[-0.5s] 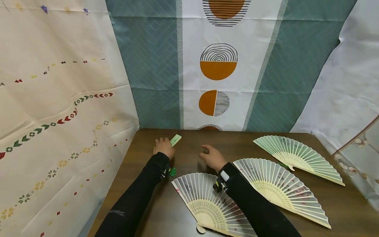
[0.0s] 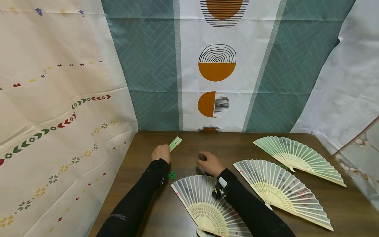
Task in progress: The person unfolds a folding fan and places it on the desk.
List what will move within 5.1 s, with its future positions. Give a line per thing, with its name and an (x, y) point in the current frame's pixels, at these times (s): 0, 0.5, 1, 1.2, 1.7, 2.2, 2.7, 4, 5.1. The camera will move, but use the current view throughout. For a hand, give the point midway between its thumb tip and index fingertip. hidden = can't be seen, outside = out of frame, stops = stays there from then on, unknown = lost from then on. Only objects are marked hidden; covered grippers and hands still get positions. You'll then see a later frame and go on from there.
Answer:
green folding fan with green tassel: (170, 147) (172, 150) (196, 155) (199, 157) (203, 158) (204, 158) (204, 154) (204, 142) (203, 131)
left hand: (165, 152) (170, 149) (194, 149) (197, 151) (199, 154) (200, 155) (194, 153) (183, 145) (176, 141)
right hand: (197, 156) (196, 155) (199, 144) (200, 147) (200, 154) (203, 156) (208, 153) (219, 147) (226, 146)

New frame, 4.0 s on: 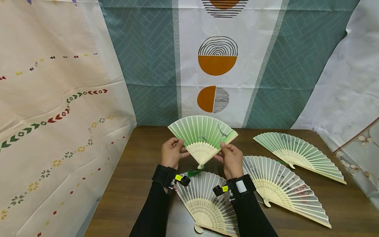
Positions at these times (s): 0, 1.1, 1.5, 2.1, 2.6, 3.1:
green folding fan with green tassel: (202, 140) (202, 129) (201, 124) (182, 127) (161, 145) (163, 146)
left hand: (182, 142) (174, 137) (172, 138) (153, 143) (133, 157) (132, 160)
right hand: (219, 144) (226, 142) (227, 142) (209, 139) (186, 145) (187, 146)

